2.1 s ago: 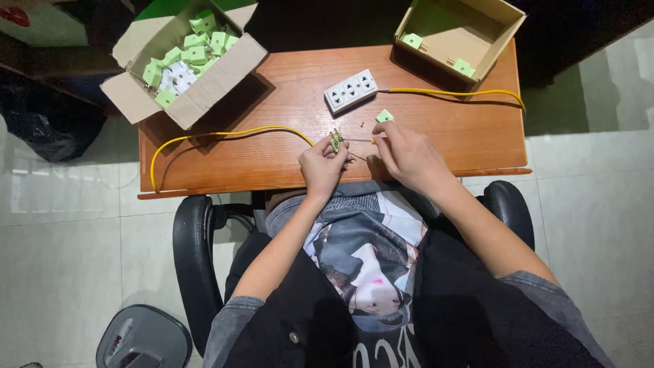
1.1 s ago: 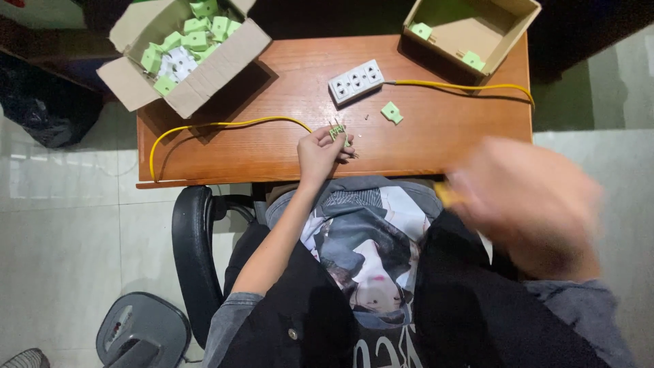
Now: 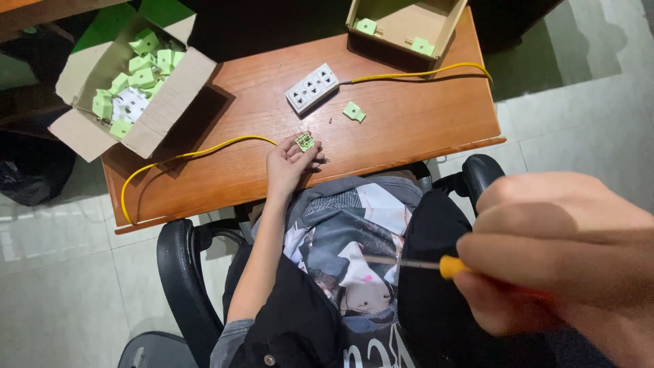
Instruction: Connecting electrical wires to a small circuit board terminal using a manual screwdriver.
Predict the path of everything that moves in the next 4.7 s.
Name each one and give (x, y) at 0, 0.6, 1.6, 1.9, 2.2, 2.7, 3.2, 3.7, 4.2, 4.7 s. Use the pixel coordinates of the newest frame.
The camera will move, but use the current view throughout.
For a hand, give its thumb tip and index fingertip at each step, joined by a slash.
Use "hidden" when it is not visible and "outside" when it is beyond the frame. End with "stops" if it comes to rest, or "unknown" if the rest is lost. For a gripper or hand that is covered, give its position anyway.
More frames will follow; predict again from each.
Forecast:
yellow and red screwdriver: (452, 267) (450, 244) (343, 139) (331, 128) (335, 136) (328, 137) (315, 136) stops
right hand: (450, 259)/(452, 258) (448, 244)/(455, 237) (365, 158)/(372, 154) (326, 130)/(326, 122) (332, 137)/(328, 133) (331, 137)/(329, 135) (320, 134)/(325, 135) (315, 130)/(316, 121) (316, 130)/(320, 117) (315, 126)/(319, 112)

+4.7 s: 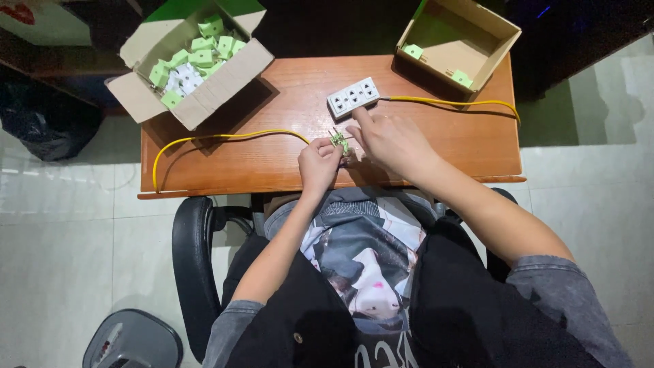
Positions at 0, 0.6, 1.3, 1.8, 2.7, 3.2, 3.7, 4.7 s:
yellow and red screwdriver: (353, 137) (354, 131) (351, 136) (353, 133) (349, 135) (349, 134) (412, 109) (376, 156)
right hand: (355, 130)/(359, 119) (350, 132)/(351, 116) (354, 130)/(357, 126) (347, 132)/(356, 126) (356, 138)/(354, 136) (353, 131)/(356, 127) (392, 106)/(391, 126) (362, 165)/(364, 158)

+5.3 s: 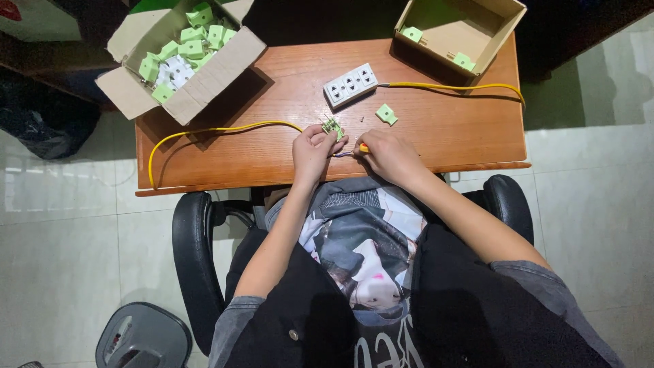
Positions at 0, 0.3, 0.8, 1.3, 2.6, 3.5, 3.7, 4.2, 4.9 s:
yellow and red screwdriver: (365, 149) (363, 148) (380, 136) (367, 151) (368, 148) (368, 148) (364, 148) (378, 148) (362, 151)
right hand: (364, 157)/(360, 149) (361, 156)/(360, 149) (365, 141)/(373, 143) (360, 155)/(359, 152) (361, 153)/(360, 148) (359, 154)/(362, 150) (360, 156)/(361, 151) (367, 156)/(367, 149) (360, 152)/(360, 145)

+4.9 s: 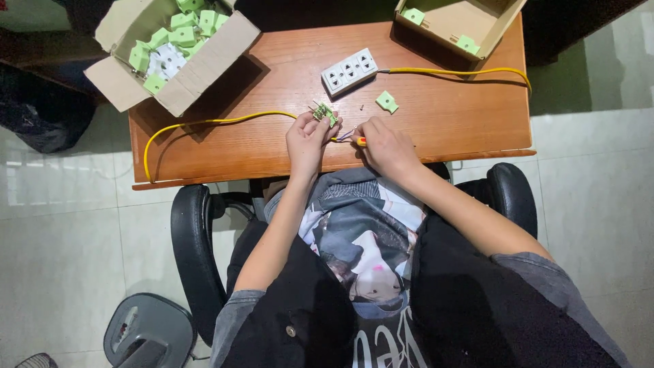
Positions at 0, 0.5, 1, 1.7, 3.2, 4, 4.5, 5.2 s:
yellow and red screwdriver: (361, 141) (379, 129) (387, 120) (392, 122) (372, 130) stops
open green plug body with metal terminals: (324, 113) (330, 116) (335, 122) (334, 122) (329, 119) (343, 126) (345, 128) (347, 132)
yellow electrical cable: (229, 121) (236, 130) (239, 137) (239, 137) (238, 161) (241, 164) stops
left hand: (328, 118)/(323, 112) (332, 120)/(329, 114) (337, 126)/(336, 124) (336, 124)/(334, 122) (330, 124)/(328, 120) (341, 133)/(341, 124) (343, 138)/(346, 116) (342, 126)/(349, 119)
right hand: (359, 143)/(360, 135) (366, 128)/(370, 126) (371, 124)/(375, 125) (366, 129)/(368, 121) (344, 125)/(344, 135) (348, 136)/(349, 144) (346, 136)/(349, 143) (346, 141)/(350, 147)

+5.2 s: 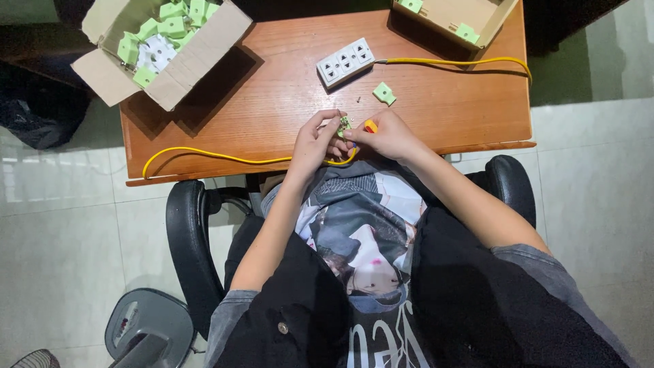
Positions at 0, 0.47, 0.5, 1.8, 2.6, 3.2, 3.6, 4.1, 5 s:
left hand: (338, 119)/(345, 112) (335, 111)/(337, 109) (335, 111)/(337, 109) (330, 124)/(335, 118) (333, 129)/(337, 122) (335, 130)/(339, 126) (336, 133)/(341, 129) (336, 133)/(339, 128) (341, 140)/(342, 131)

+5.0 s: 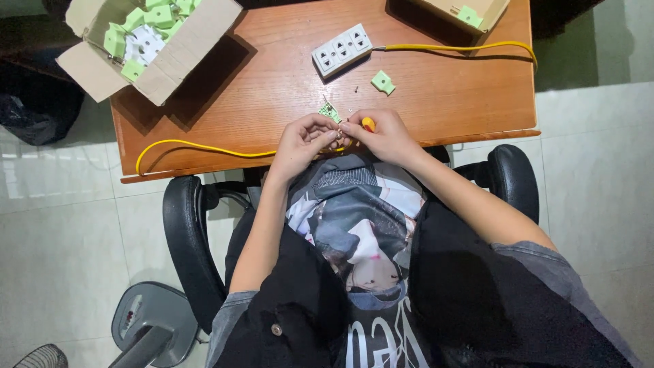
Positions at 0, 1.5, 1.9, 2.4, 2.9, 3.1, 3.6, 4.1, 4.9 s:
yellow and red screwdriver: (368, 125) (387, 100) (376, 124) (372, 129) (368, 124) (371, 123) (372, 123) stops
right hand: (341, 127)/(344, 135) (368, 102)/(369, 101) (369, 130)/(366, 120) (366, 135)/(360, 126) (366, 134)/(371, 120) (365, 132)/(390, 125) (366, 139)/(365, 107) (367, 142)/(365, 111) (375, 134)/(382, 124)

